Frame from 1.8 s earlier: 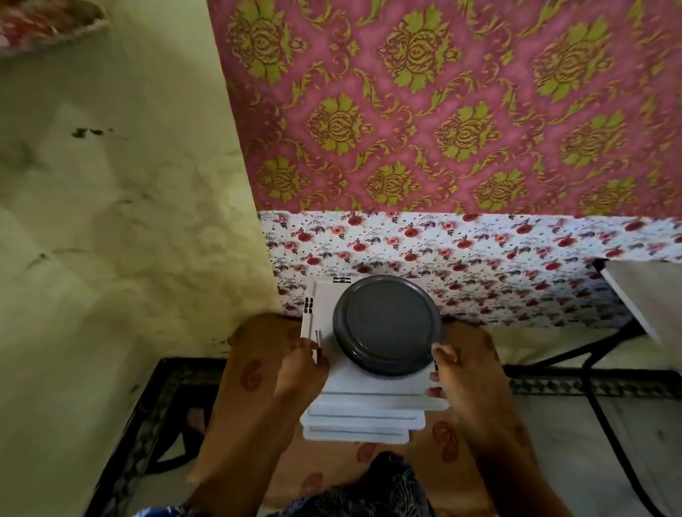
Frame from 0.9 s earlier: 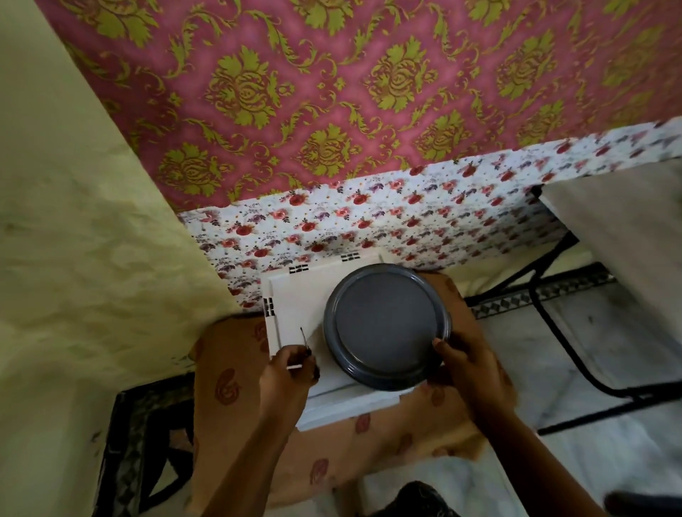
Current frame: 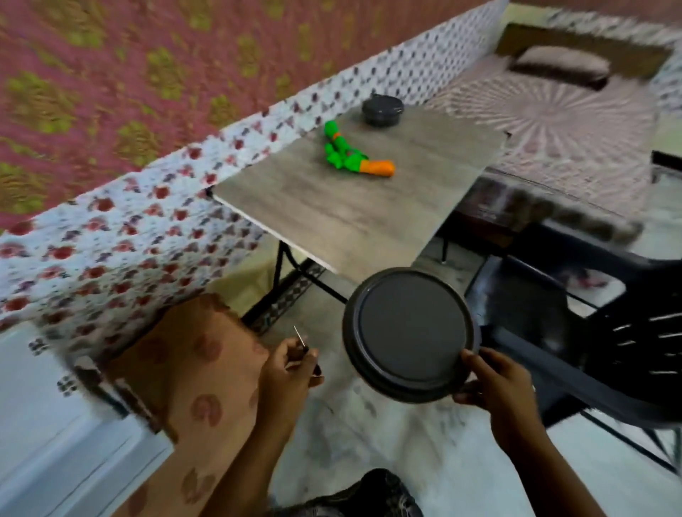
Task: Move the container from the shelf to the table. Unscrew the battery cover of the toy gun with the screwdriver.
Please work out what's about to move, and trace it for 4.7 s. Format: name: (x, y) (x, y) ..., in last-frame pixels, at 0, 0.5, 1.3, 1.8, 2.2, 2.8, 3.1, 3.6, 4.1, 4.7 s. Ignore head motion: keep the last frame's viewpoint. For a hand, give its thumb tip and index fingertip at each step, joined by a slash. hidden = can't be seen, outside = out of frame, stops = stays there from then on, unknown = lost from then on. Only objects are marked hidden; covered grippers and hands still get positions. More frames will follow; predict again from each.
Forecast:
large round dark grey container: (410, 334) (459, 265) (399, 174) (408, 141) (438, 136) (428, 133) stops
small black-handled screwdriver: (307, 351) (381, 266) (348, 192) (387, 152) (418, 136) (423, 135) (410, 142) (378, 169) (376, 169) (389, 153)
left hand: (314, 351)/(312, 346) (385, 269)/(379, 241) (352, 191)/(338, 176) (389, 152)/(377, 141) (420, 138)/(408, 124) (425, 137)/(414, 123) (412, 142)/(398, 130) (379, 170)/(367, 161) (380, 167)/(366, 160) (385, 147)/(380, 145)
right hand: (464, 353)/(456, 352) (507, 271)/(500, 274) (434, 162)/(430, 165) (440, 121)/(438, 124) (467, 121)/(467, 121) (469, 123)/(470, 128) (452, 116)/(451, 111) (391, 156)/(387, 155) (387, 159)/(384, 161) (395, 146)/(394, 153)

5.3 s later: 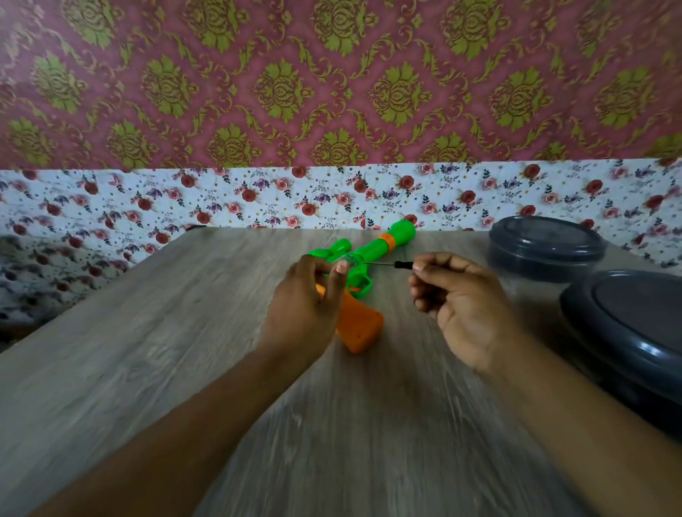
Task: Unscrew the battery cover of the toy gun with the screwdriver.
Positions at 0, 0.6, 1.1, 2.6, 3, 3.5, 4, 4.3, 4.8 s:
small black-handled screwdriver: (403, 264) (426, 269) (405, 289) (373, 295) (370, 301) (374, 301) (376, 304) stops
green and orange toy gun: (350, 267) (342, 265) (339, 262) (364, 252) (364, 251) (373, 250) (365, 251) stops
orange battery cover: (358, 319) (343, 320) (336, 314) (354, 305) (353, 309) (357, 313) stops
left hand: (347, 264)/(332, 274) (350, 287)/(324, 312) (343, 285)/(336, 285) (318, 259)/(335, 257) (314, 256)/(336, 253) (327, 254)/(355, 266) (321, 256)/(347, 261) (323, 256)/(351, 269) (322, 257)/(347, 260)
right hand: (409, 267)/(412, 263) (431, 259)/(422, 265) (400, 282)/(405, 286) (386, 278)/(365, 296) (378, 288)/(358, 305) (376, 281)/(370, 299) (367, 302)/(360, 306) (366, 297)/(377, 315) (365, 293)/(376, 314)

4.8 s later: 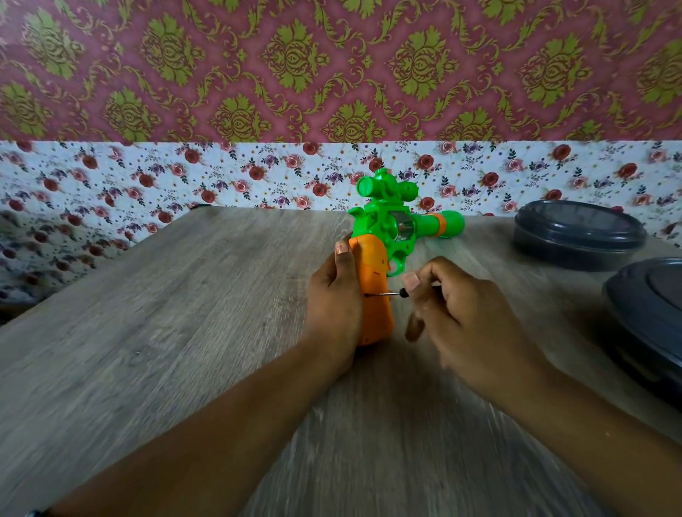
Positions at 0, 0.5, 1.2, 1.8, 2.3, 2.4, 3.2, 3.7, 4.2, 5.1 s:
small black-handled screwdriver: (406, 292) (407, 292) (408, 292) (411, 294) (408, 297) (406, 297) (416, 289) (411, 294) (389, 358) (344, 451)
left hand: (344, 235)/(372, 240) (347, 232)/(377, 248) (344, 235)/(374, 250) (346, 234)/(380, 257) (343, 234)/(376, 250) (343, 234)/(375, 255) (341, 235)/(360, 237) (338, 237)/(365, 243) (346, 236)/(373, 232) (337, 238)/(366, 252)
right hand: (399, 275)/(407, 299) (402, 268)/(402, 294) (411, 265)/(409, 300) (410, 267)/(413, 301) (405, 266)/(410, 308) (397, 279)/(412, 308) (405, 281)/(406, 287) (394, 296)/(406, 297) (382, 299)/(391, 320) (318, 413)/(370, 395)

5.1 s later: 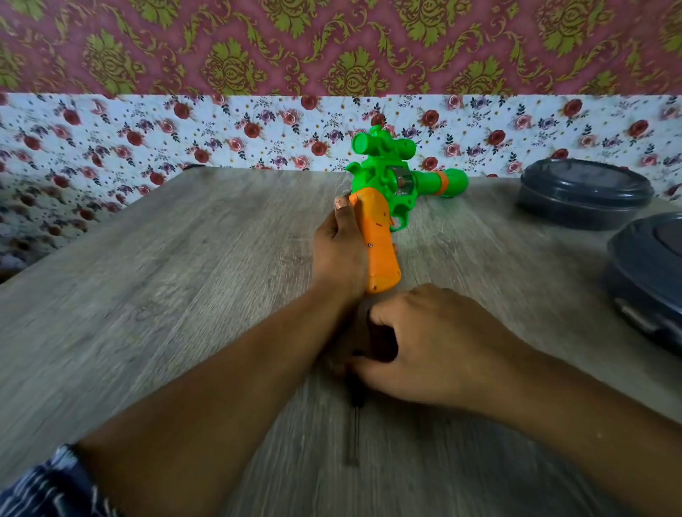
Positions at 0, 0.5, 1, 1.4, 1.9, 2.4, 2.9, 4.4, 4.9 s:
small black-handled screwdriver: (355, 394) (429, 289) (428, 254) (423, 259) (419, 262) (419, 254) (424, 261) (482, 269) (496, 237)
orange battery cover: (384, 252) (385, 253) (402, 267) (399, 269) (399, 269) (400, 267) (398, 267) (403, 258) (404, 264)
tiny dark screw: (370, 246) (369, 247) hidden hidden hidden hidden hidden hidden (462, 289)
left hand: (342, 192)/(373, 207) (341, 189)/(359, 190) (364, 209)/(381, 205) (363, 210)/(388, 206) (366, 209)/(391, 202) (360, 207)/(380, 198) (360, 207)/(381, 201) (383, 197)/(383, 197) (399, 232)/(384, 207)
right hand: (330, 360)/(379, 344) (408, 259)/(412, 267) (406, 256)/(393, 247) (406, 262)/(390, 248) (406, 261)/(393, 258) (389, 260)/(391, 253) (401, 256)/(386, 243) (457, 288)/(468, 284) (458, 247)/(472, 247)

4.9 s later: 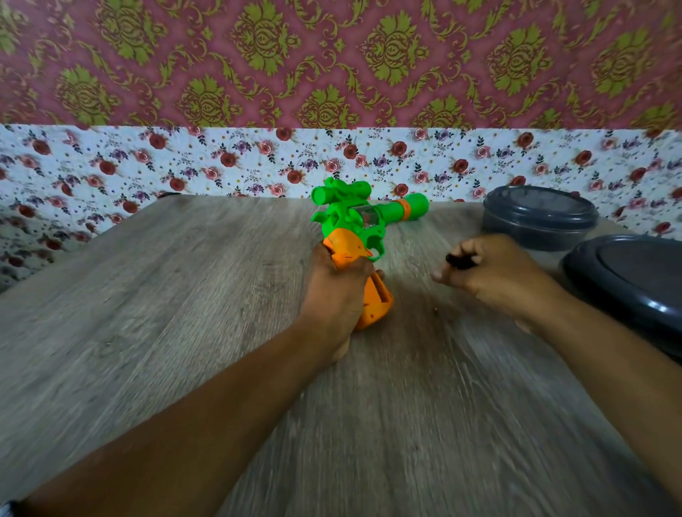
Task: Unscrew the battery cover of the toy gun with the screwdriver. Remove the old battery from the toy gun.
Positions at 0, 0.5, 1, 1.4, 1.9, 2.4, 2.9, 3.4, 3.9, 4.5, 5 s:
small black-handled screwdriver: (459, 261) (387, 298) (472, 267) (456, 242) (431, 204) (385, 236) (385, 235) (386, 235) (391, 230) (402, 214) (394, 220)
green and orange toy gun: (355, 224) (371, 217) (357, 218) (357, 219) (352, 217) stops
orange battery cover: (372, 290) (373, 277) (445, 271) (454, 286) (436, 276) stops
left hand: (369, 258)/(354, 234) (334, 220)/(390, 249) (353, 237)/(353, 223) (352, 240)/(343, 223) (352, 241)/(349, 224) (347, 240)/(358, 235) (339, 237)/(349, 228) (342, 237)/(346, 223) (337, 236)/(339, 225) stops
right hand: (425, 271)/(437, 271) (367, 302)/(392, 307) (446, 264)/(467, 290) (442, 279)/(487, 298) (415, 161)/(400, 200) (382, 224)/(373, 230) (384, 230)/(376, 230) (388, 232)/(378, 232) (398, 223)/(383, 226) (409, 211)/(396, 210) (401, 213)/(383, 211)

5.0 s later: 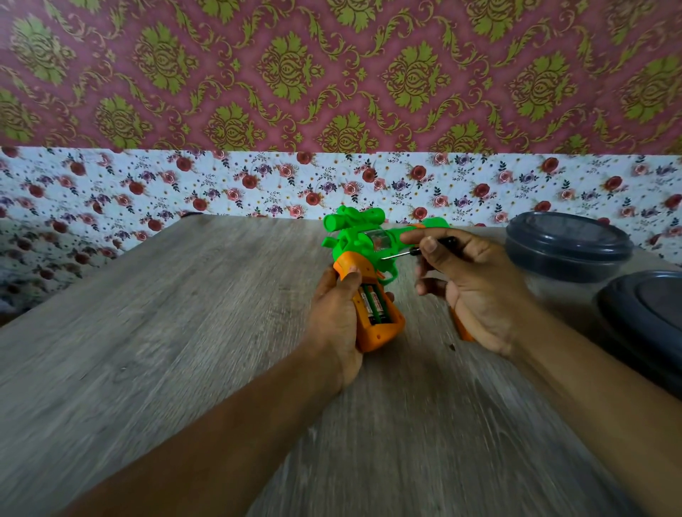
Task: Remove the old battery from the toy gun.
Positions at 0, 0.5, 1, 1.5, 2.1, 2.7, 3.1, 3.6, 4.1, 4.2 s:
small black-handled screwdriver: (416, 252) (405, 267) (410, 263) (401, 281) (394, 284) (399, 249) (395, 246) (417, 285) (507, 262) (517, 284)
green and orange toy gun: (368, 246) (369, 246) (375, 244) (369, 248) (373, 247) (373, 244) (369, 245) (385, 249) stops
black and white AA battery: (377, 303) (380, 304) (386, 309) (381, 307) (383, 306) (387, 309) (389, 300) (390, 303) (496, 298) (513, 317)
left hand: (357, 267)/(356, 251) (363, 268)/(370, 259) (368, 266)/(361, 249) (365, 269)/(373, 254) (368, 267)/(378, 255) (369, 263)/(374, 245) (365, 262)/(377, 250) (368, 264)/(381, 252) (365, 265)/(363, 252) (363, 266)/(373, 253)
right hand: (423, 245)/(404, 242) (396, 265)/(387, 269) (391, 263)/(389, 271) (385, 277)/(379, 282) (377, 279)/(378, 286) (386, 229)/(388, 244) (381, 223)/(384, 240) (383, 291)/(383, 280) (480, 278)/(480, 280) (498, 305)/(511, 311)

